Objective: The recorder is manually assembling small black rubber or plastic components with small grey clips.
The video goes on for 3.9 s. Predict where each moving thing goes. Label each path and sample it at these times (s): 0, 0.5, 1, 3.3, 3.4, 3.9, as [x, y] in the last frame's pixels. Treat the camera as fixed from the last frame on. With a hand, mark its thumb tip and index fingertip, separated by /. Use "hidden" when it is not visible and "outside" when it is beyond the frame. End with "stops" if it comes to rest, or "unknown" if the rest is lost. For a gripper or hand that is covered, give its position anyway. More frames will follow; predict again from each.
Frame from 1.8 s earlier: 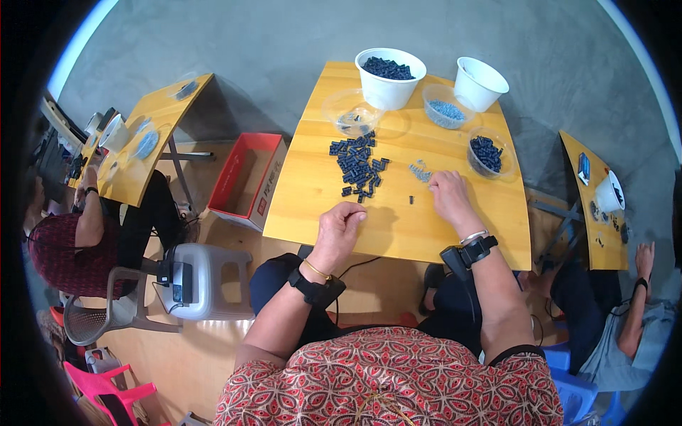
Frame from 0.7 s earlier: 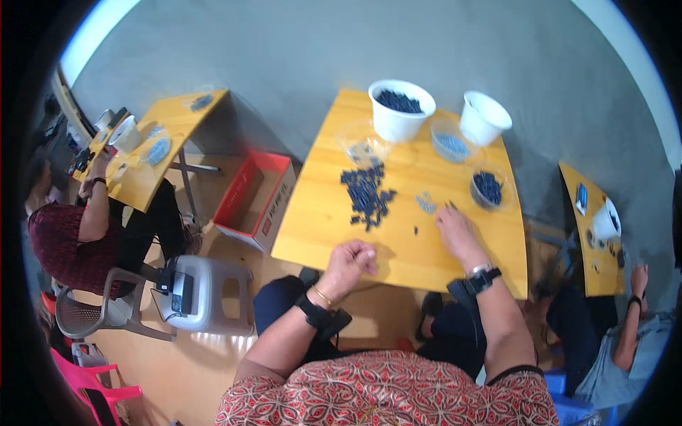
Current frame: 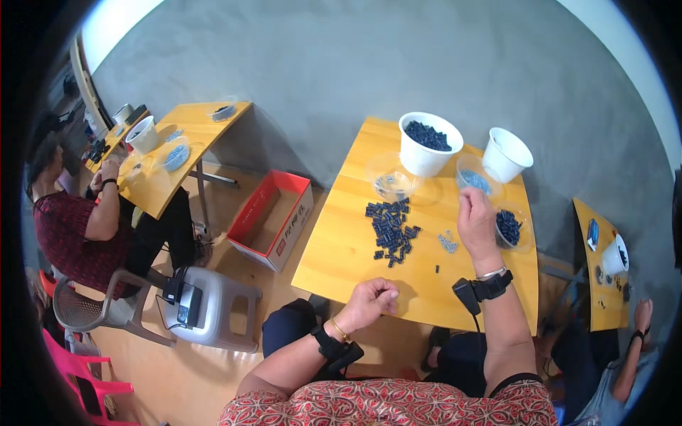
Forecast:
small black plastic housing: hidden hidden hidden [411, 296] [424, 310] [436, 361]
small grey clip: hidden hidden hidden [454, 295] [460, 307] [466, 360]
left hand: [394, 295]/[395, 298] [395, 291]/[396, 293] [395, 292]/[396, 292] [406, 300]/[411, 297] [417, 316]/[423, 310] [429, 367]/[436, 357]
right hand: [462, 200]/[463, 196] [458, 256]/[459, 253] [463, 260]/[463, 260] [456, 289]/[457, 287] [459, 309]/[462, 305] [463, 363]/[468, 360]

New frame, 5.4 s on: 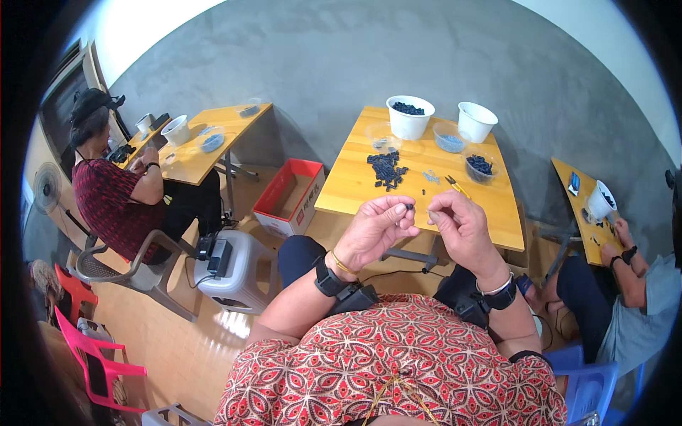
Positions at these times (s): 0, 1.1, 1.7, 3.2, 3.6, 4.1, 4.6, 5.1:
small black insert: [423, 192] [423, 192] [423, 192] [423, 198] [416, 209] [412, 212] [412, 216] [408, 211]
small grey clip: [432, 215] hidden [412, 213] hidden hidden hidden hidden hidden
right hand: [433, 217]/[434, 212] [427, 222]/[423, 216] [419, 216]/[411, 208] [423, 199]/[423, 197] [420, 211]/[419, 206] [416, 214]/[417, 210] [414, 220]/[415, 217] [420, 210]/[417, 205]

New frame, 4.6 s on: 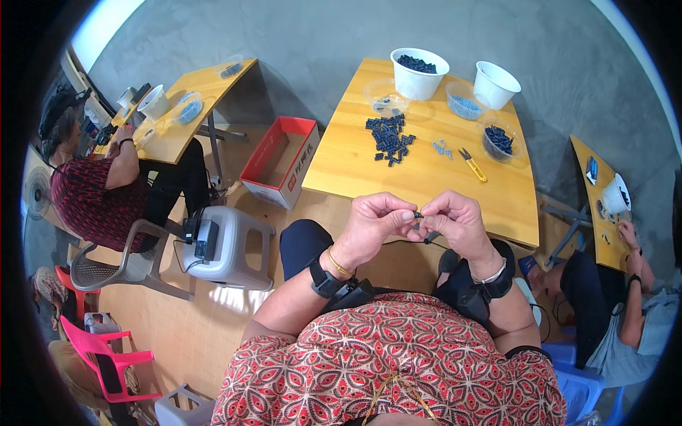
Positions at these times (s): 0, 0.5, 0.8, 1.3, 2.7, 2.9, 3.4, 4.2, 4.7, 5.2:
small black plastic housing: [417, 214] [411, 204] [419, 202] hidden hidden [412, 174] [432, 191] hidden hidden hidden
left hand: [405, 216]/[412, 211] [398, 206]/[405, 202] [407, 203]/[414, 195] [423, 197]/[423, 194] [418, 199]/[418, 200] [411, 177]/[412, 183] [421, 191]/[425, 198] [401, 199]/[407, 201] [386, 187]/[390, 189] [387, 189]/[392, 191]
right hand: [424, 222]/[425, 219] [431, 206]/[428, 199] [421, 212]/[422, 205] [433, 200]/[431, 198] [425, 174]/[423, 174] [421, 186]/[423, 174] [439, 193]/[437, 189] [501, 144]/[502, 137] [424, 146]/[423, 142] [418, 160]/[417, 157]

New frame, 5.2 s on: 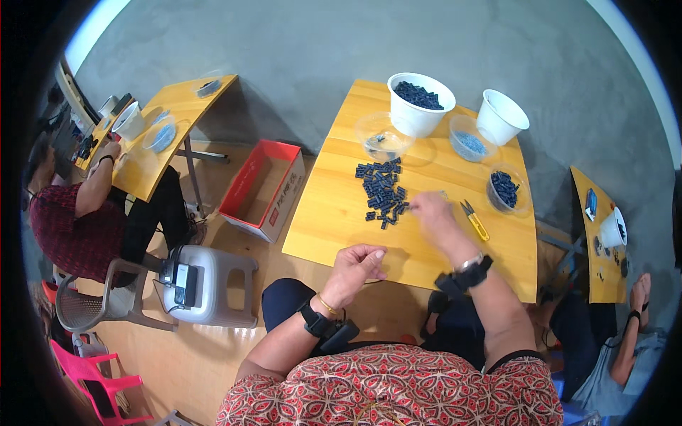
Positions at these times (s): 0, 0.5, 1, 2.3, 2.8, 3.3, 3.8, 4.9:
small black plastic housing: hidden [393, 252] [393, 251] [426, 308] [431, 312] [427, 311] [423, 308] [380, 263]
left hand: [379, 255]/[384, 254] [389, 254]/[392, 253] [389, 253]/[391, 252] [417, 307]/[427, 303] [421, 315]/[432, 308] [417, 311]/[428, 311] [416, 305]/[423, 303] [370, 266]/[376, 265]
right hand: [414, 214]/[413, 210] [448, 227]/[447, 226] [450, 226]/[451, 226] [442, 313]/[440, 305] [442, 313]/[439, 310] [439, 313]/[441, 309] [433, 311]/[431, 314] [421, 204]/[420, 201]

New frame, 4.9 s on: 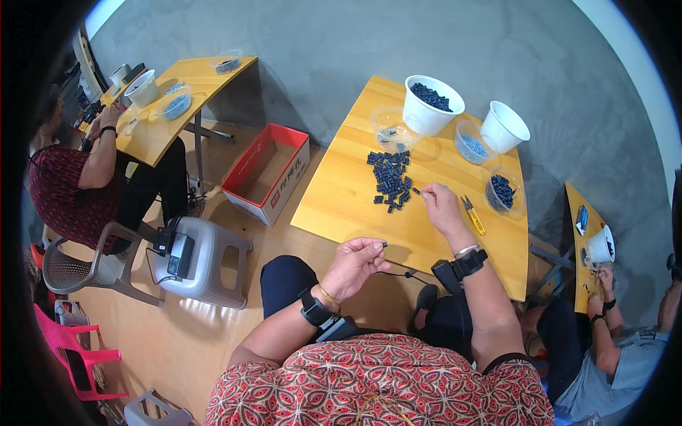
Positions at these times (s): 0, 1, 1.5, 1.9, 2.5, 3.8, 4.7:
small black plastic housing: [385, 244] [364, 223] stops
left hand: [375, 246]/[381, 246] [356, 226]/[362, 226] stops
right hand: [424, 197]/[424, 194] [413, 166]/[407, 160] [418, 172]/[410, 164] [415, 166]/[404, 151] [413, 172]/[398, 155] [374, 186]/[373, 164] [400, 186]/[402, 168]

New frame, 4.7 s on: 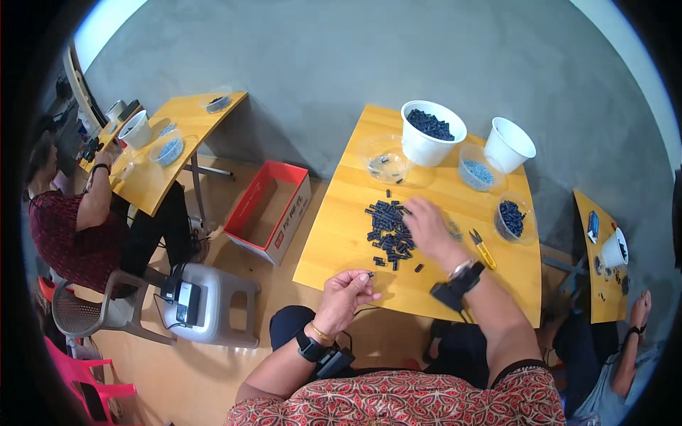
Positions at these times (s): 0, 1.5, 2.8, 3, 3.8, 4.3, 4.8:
small black plastic housing: [371, 275] [370, 270] [361, 246] [368, 243] hidden hidden hidden
pile of black plastic components: [390, 232] [390, 232] [390, 232] [386, 228] [393, 230] [391, 229] [383, 217]
small black plastic piece: [406, 211] [442, 240] hidden hidden hidden hidden hidden
left hand: [361, 277]/[367, 279] [362, 273]/[367, 277] [355, 250]/[358, 247] [361, 246]/[365, 243] [366, 229]/[370, 227] [362, 223]/[364, 220] [363, 223]/[366, 216]
right hand: [405, 224]/[406, 205] [443, 242]/[440, 235] [412, 192]/[415, 183] [394, 217]/[407, 196] [439, 215]/[445, 201] [446, 214]/[457, 196] [374, 236]/[391, 208]

